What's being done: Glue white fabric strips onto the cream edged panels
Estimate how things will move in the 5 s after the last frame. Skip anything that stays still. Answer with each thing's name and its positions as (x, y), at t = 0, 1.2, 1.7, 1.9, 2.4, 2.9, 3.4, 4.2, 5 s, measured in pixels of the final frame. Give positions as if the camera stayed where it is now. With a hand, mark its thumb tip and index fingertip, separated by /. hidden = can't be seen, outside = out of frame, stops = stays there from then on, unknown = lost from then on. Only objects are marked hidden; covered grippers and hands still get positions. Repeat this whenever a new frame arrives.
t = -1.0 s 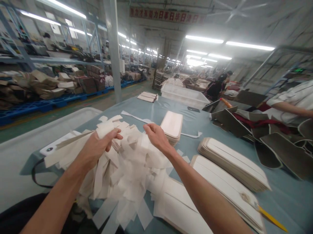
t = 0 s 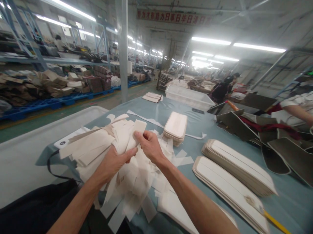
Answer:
bunch of white fabric strips: (122, 140) (111, 138) (117, 136) (120, 140) (124, 142) (123, 140) (126, 139) (118, 136) (121, 139)
left hand: (138, 147)/(133, 153) (120, 137)/(123, 143) (126, 140)/(124, 148) (134, 143)/(131, 147) (135, 143)/(131, 137) (133, 142)/(130, 138) (138, 140)/(134, 136) (130, 139)/(126, 134) (135, 139)/(131, 135)
right hand: (134, 131)/(138, 143) (148, 121)/(149, 127) (141, 123)/(139, 132) (129, 132)/(134, 143) (134, 130)/(140, 142) (135, 135)/(142, 145) (144, 131)/(150, 144) (136, 129)/(142, 141) (140, 133)/(144, 143)

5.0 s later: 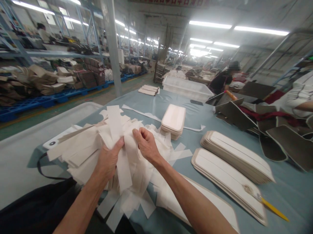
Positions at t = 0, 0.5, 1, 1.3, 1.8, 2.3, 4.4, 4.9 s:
bunch of white fabric strips: (112, 136) (114, 137) (111, 138) (110, 139) (110, 138) (107, 139) hidden (104, 135)
right hand: (132, 129)/(138, 140) (131, 132)/(138, 141) (133, 134)/(138, 143) (135, 134)/(140, 144) (130, 136)/(138, 143) (123, 140)/(131, 146) (138, 117)/(142, 128) (133, 119)/(139, 131)

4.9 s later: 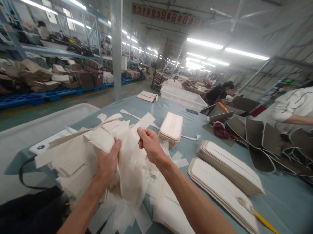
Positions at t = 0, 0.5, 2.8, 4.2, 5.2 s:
bunch of white fabric strips: (103, 142) (103, 145) (115, 112) (118, 130) (119, 130)
left hand: (121, 140)/(119, 140) (123, 144)/(122, 146) (123, 100)/(122, 99) (136, 132)/(129, 125) (138, 127)/(126, 131)
right hand: (135, 127)/(140, 139) (134, 135)/(140, 145) (156, 109)/(158, 120) (127, 121)/(138, 134) (135, 126)/(140, 133)

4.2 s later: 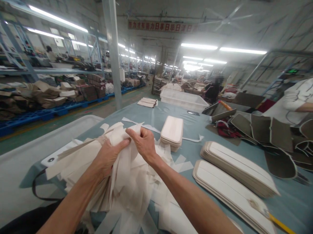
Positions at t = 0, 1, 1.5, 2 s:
bunch of white fabric strips: (119, 138) (120, 138) (114, 136) (110, 128)
translucent white strip: hidden (140, 135) (143, 133) (146, 131)
left hand: (134, 139)/(130, 133) (136, 134)/(127, 138) (129, 133)/(120, 137) (125, 125)/(115, 133)
right hand: (126, 129)/(138, 140) (134, 133)/(140, 140) unknown

